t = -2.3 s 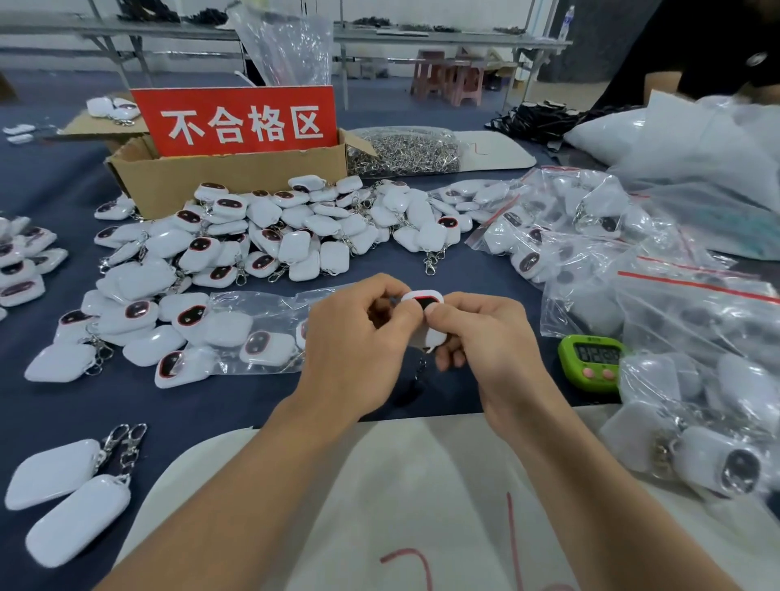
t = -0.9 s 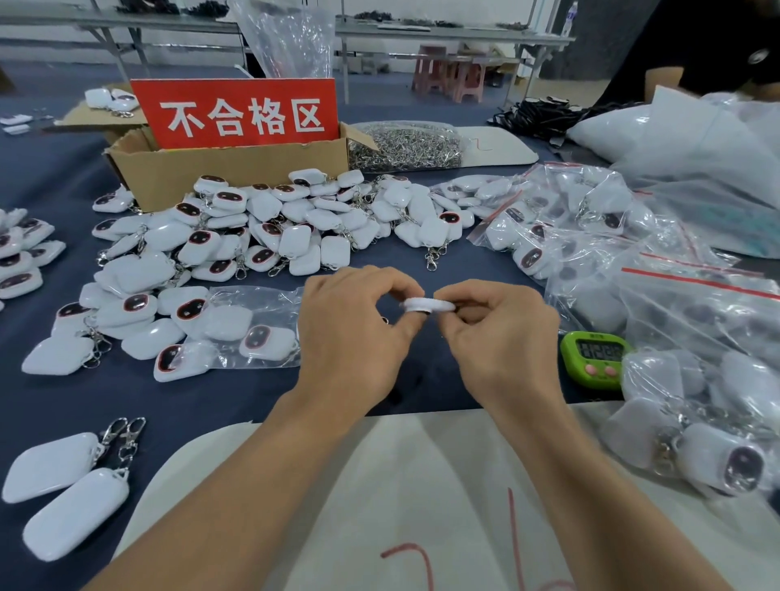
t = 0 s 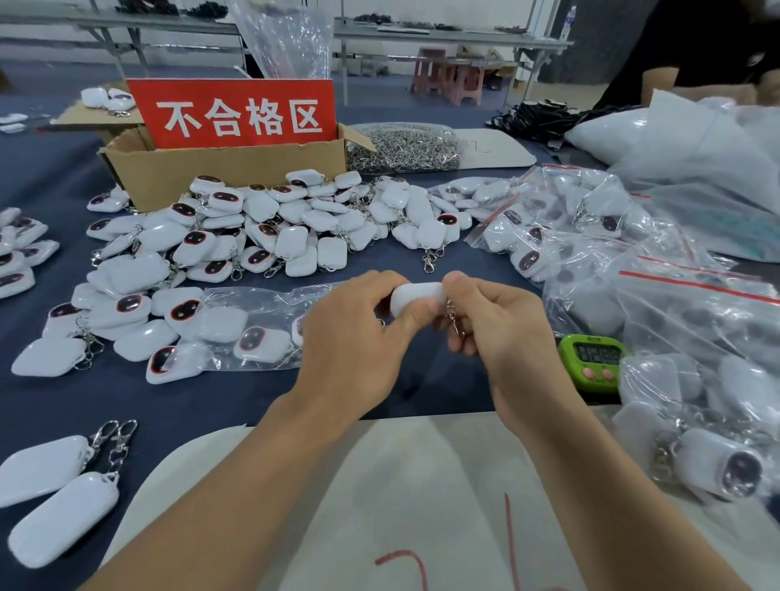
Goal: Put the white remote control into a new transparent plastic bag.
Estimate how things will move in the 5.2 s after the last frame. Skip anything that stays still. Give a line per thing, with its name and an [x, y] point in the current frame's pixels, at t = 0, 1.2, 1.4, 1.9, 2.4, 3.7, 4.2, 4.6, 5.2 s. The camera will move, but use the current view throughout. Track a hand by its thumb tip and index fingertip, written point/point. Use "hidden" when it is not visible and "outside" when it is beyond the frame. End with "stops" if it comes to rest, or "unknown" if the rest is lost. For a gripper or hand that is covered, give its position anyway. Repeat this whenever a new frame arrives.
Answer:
transparent zip bag with red seal: [268, 327] [322, 316] [316, 273] [235, 260] [279, 324] [274, 320] [262, 322] stops
white keychain remote control: [417, 299] [390, 320] [327, 255] hidden hidden hidden hidden hidden hidden
white keychain remote control: hidden hidden hidden hidden hidden [420, 303] [425, 329] [424, 304] [409, 302]
left hand: [438, 296]/[415, 306] [369, 276]/[397, 240] [288, 230]/[309, 181] [208, 180]/[224, 133] [377, 316]/[376, 307] [367, 309]/[368, 288] [377, 297]/[384, 288] [425, 308]/[420, 281] [393, 286]/[408, 250]
right hand: [447, 276]/[434, 320] [418, 308]/[399, 293] [451, 292]/[442, 284] [428, 324]/[411, 323] [411, 298]/[386, 277] [407, 316]/[404, 301] [432, 322]/[408, 325] [448, 292]/[425, 284] [408, 304]/[383, 306]

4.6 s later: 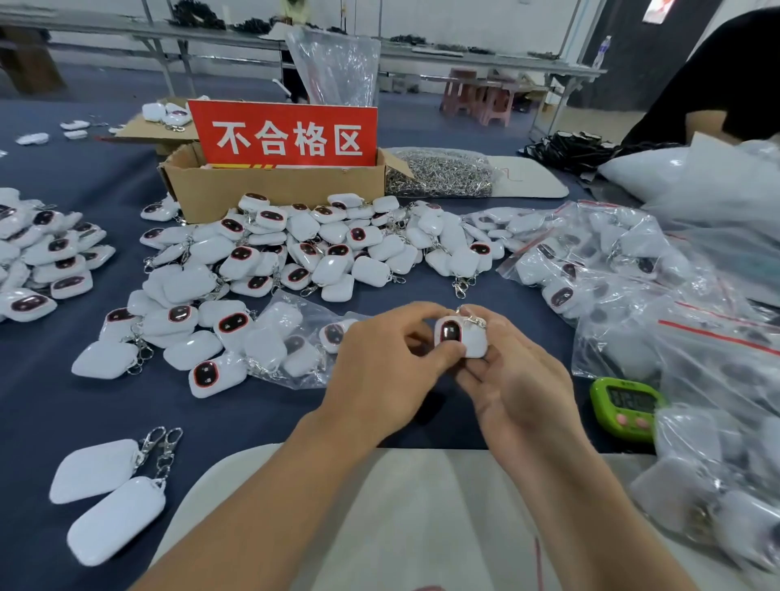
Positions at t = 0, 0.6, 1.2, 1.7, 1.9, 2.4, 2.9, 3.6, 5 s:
transparent zip bag with red seal: [311, 341] [311, 341] [311, 341] [311, 341] [311, 341] [311, 341] [311, 341] [311, 341] [362, 322]
white keychain remote control: [461, 336] [447, 334] [446, 344] [440, 342] [441, 342] [442, 342] [455, 323] [453, 321] [368, 332]
left hand: [463, 341]/[459, 314] [433, 317]/[451, 284] [434, 353]/[466, 329] [430, 339]/[456, 327] [434, 339]/[454, 331] [436, 341]/[457, 331] [444, 332]/[452, 306] [449, 324]/[460, 312] [361, 264]/[389, 265]
right hand: [484, 326]/[461, 316] [445, 335]/[422, 336] [447, 336]/[427, 344] [441, 353]/[420, 350] [432, 368]/[418, 355] [436, 371]/[421, 358] [469, 333]/[464, 304] [477, 309]/[451, 323] [424, 326]/[417, 299]

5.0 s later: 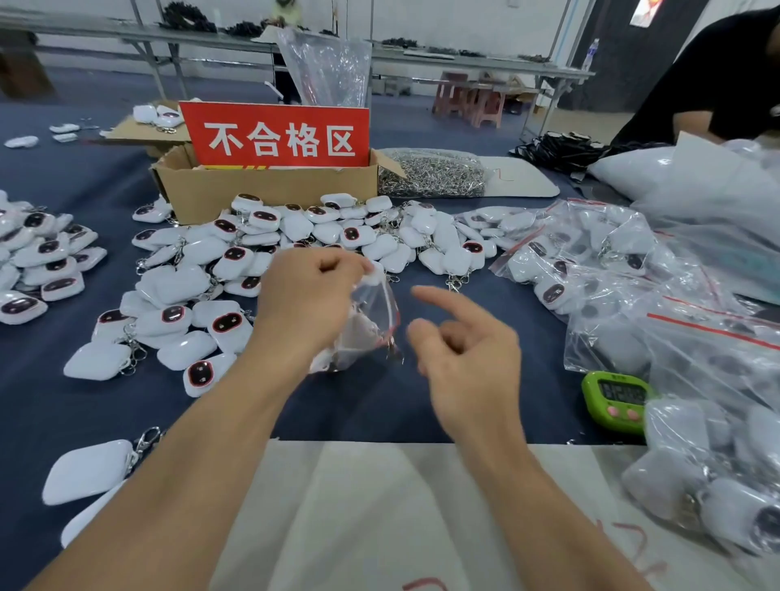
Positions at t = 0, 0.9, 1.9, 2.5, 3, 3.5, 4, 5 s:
transparent zip bag with red seal: [356, 319] [313, 338] [328, 346] stops
white keychain remote control: [457, 261] [450, 270] [463, 360] [481, 339] [467, 348] stops
left hand: [354, 262]/[382, 263] [429, 353]/[431, 343] [271, 293]/[303, 271] [273, 307]/[315, 294] [292, 357]/[332, 316] [309, 298]/[346, 289] [432, 322]/[444, 317] [446, 342]/[456, 319]
right hand: [417, 322]/[410, 296] [450, 283]/[440, 266] [487, 353]/[457, 330] [482, 328]/[487, 323] [469, 347]/[466, 332] [468, 340]/[454, 334] [465, 343]/[444, 330] [454, 354]/[444, 337]

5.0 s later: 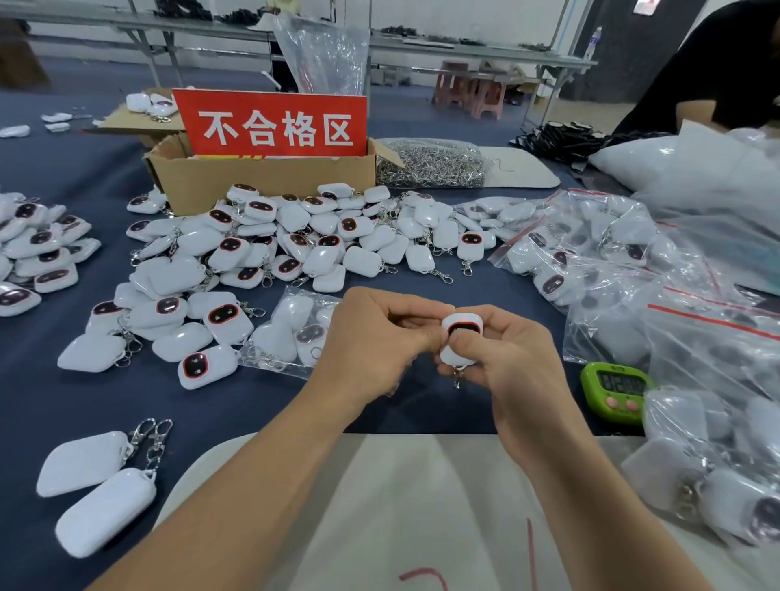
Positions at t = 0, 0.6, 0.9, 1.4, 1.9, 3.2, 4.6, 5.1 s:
transparent zip bag with red seal: [305, 333] [305, 333] [305, 333] [305, 333] [305, 333] [350, 338] [360, 345] [333, 337]
white keychain remote control: [461, 339] [457, 333] [457, 323] [462, 321] [455, 310] [394, 340] [374, 338] hidden
left hand: [445, 333]/[454, 310] [447, 330]/[450, 311] [452, 323]/[458, 309] [434, 330]/[460, 282] [460, 308]/[444, 336] [339, 252]/[352, 239] [365, 318]/[378, 331] [319, 258]/[333, 265]
right hand: [452, 346]/[442, 328] [452, 349]/[436, 320] [467, 331]/[460, 290] [462, 324]/[457, 297] [470, 311]/[468, 330] [417, 329]/[424, 358] [469, 318]/[451, 312] [416, 281]/[417, 252]

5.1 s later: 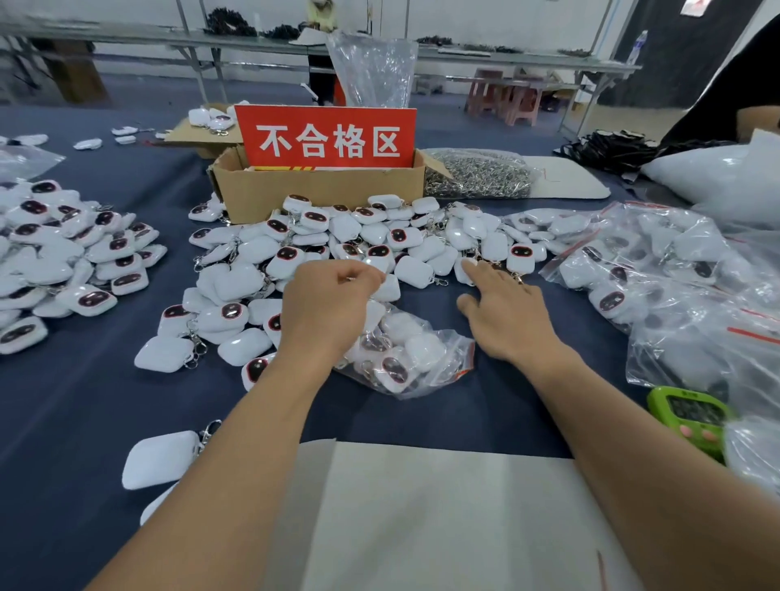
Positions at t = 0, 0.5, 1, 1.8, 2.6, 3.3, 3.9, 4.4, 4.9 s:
transparent zip bag with red seal: [400, 351] [431, 363] stops
white keychain remote control: [467, 271] [525, 341] [539, 343] [572, 346] [554, 347] [550, 349] [576, 350] [549, 347] [552, 339]
left hand: [377, 270]/[392, 278] [458, 305]/[469, 324] [546, 384]/[568, 400] [543, 335]/[585, 317] [520, 334]/[532, 370] [535, 333]/[559, 348] [542, 352]/[555, 345] [519, 341]/[524, 333] [556, 327]/[527, 365]
right hand: [465, 293]/[465, 264] [512, 341]/[515, 358] [554, 373]/[562, 359] [571, 339]/[555, 325] [557, 365]/[544, 335] [540, 363]/[538, 337] [578, 355]/[569, 337] [553, 347]/[565, 334] [573, 325]/[554, 348]

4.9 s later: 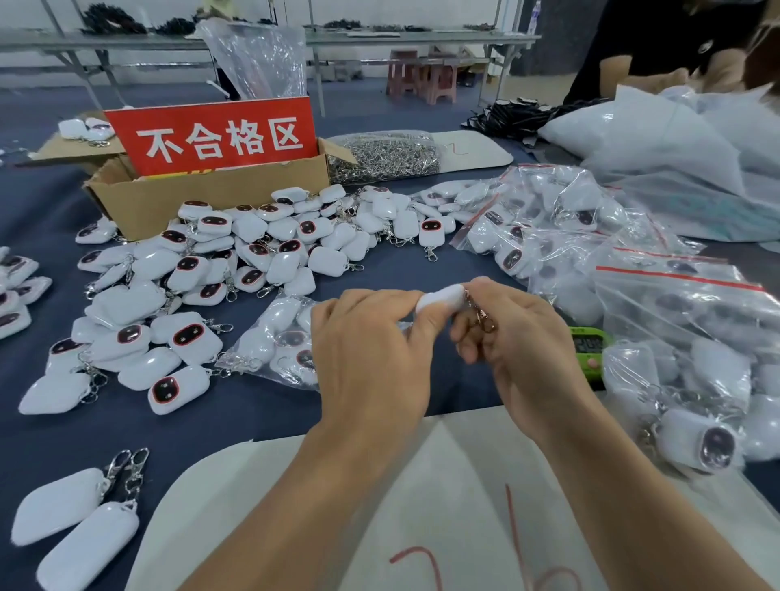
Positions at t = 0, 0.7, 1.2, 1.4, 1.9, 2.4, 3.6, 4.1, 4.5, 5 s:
transparent zip bag with red seal: [278, 341] [290, 338] [295, 353] stops
white keychain remote control: [441, 302] [427, 322] [384, 364] [379, 374] [363, 368] [363, 368] [363, 368] [363, 368] [363, 368] hidden
white keychain remote control: hidden hidden hidden hidden hidden hidden hidden hidden [380, 252] [461, 303]
left hand: [441, 290]/[426, 331] [383, 339]/[363, 342] [310, 217]/[329, 276] [271, 234]/[294, 262] [262, 299]/[288, 301] [259, 294]/[282, 284] [255, 291]/[280, 278] [274, 303]/[298, 290] [282, 313]/[306, 302] [393, 292]/[408, 286]
right hand: [465, 286]/[450, 311] [435, 321]/[449, 337] [397, 367]/[395, 363] [419, 373]/[388, 371] [434, 383]/[370, 363] [444, 333]/[437, 303] [374, 266]/[357, 222] [367, 272]/[356, 234] [383, 242]/[397, 265] [466, 291]/[454, 281]

